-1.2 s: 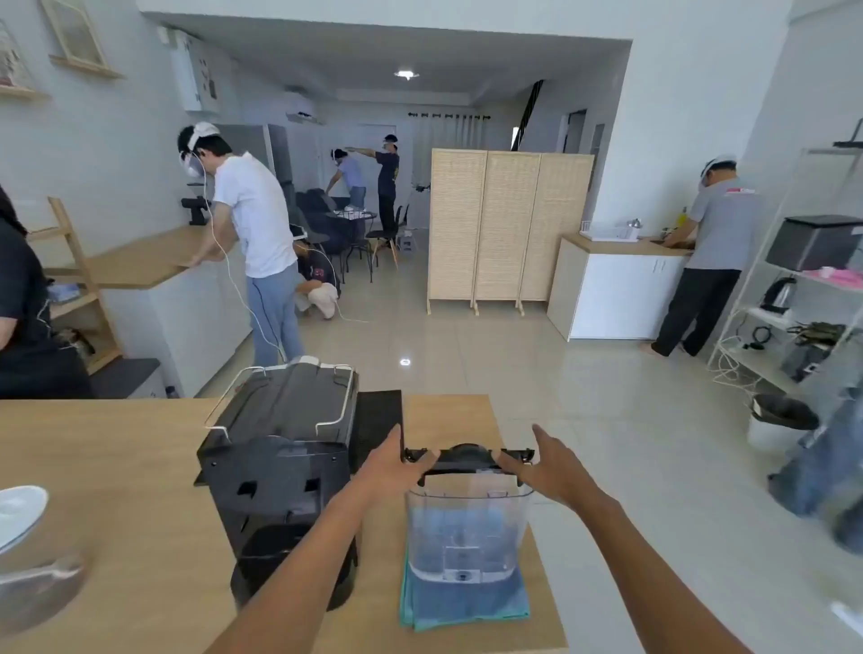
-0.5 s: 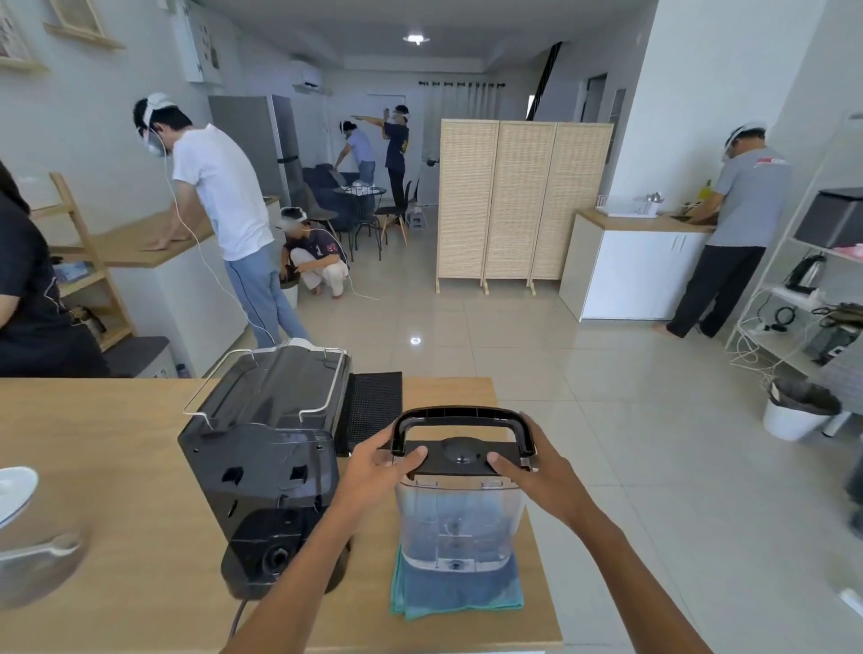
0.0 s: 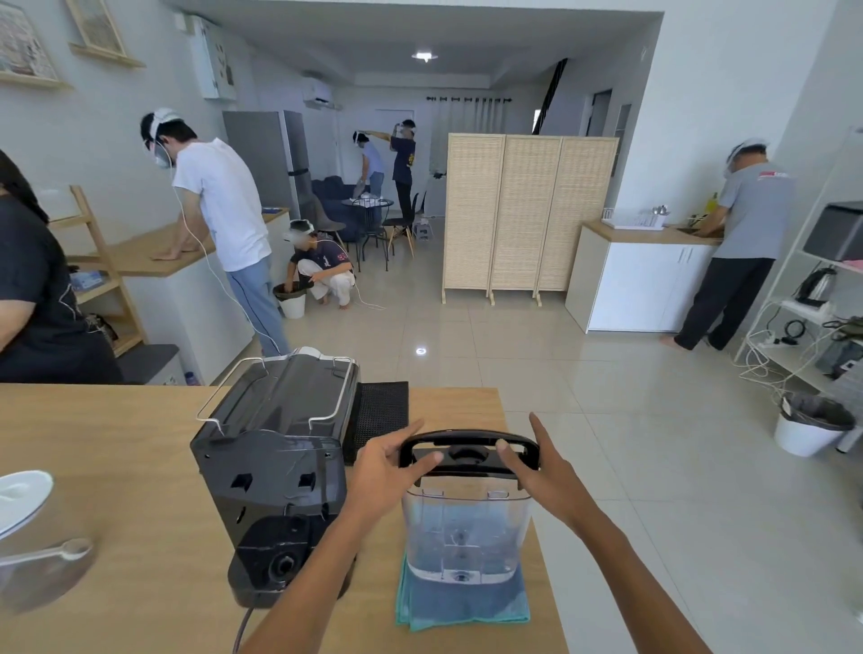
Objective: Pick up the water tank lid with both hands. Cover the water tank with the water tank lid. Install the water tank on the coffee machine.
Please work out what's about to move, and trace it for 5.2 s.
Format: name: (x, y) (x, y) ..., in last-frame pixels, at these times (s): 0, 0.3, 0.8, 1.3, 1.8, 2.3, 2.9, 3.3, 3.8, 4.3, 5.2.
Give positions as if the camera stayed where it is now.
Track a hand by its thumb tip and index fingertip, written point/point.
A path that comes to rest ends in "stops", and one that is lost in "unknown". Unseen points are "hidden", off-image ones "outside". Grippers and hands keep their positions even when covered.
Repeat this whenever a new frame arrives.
black water tank lid: (468, 457) (468, 455) (468, 456) (469, 468) (468, 472) (462, 469) (377, 453) (283, 462) (238, 458) (239, 456) (250, 464)
clear plastic water tank: (465, 531) (465, 531) (465, 531) (465, 531) (463, 537) (460, 535) (382, 533) (287, 544) (238, 531) (237, 528) (246, 537)
left hand: (444, 458)/(424, 420) (416, 416)/(425, 415) (421, 428)/(417, 406) (429, 469)/(416, 428) (446, 496)/(403, 428) (440, 509)/(400, 428) (341, 512)/(282, 422) (242, 517)/(186, 431) (216, 500)/(159, 427) (212, 492)/(163, 419) (210, 505)/(162, 442)
right hand: (498, 440)/(531, 412) (506, 427)/(525, 409) (504, 426)/(523, 407) (494, 486)/(520, 430) (490, 512)/(523, 438) (485, 515)/(517, 432) (405, 501)/(454, 393) (308, 513)/(373, 408) (244, 497)/(314, 408) (240, 494)/(328, 412) (254, 509)/(342, 429)

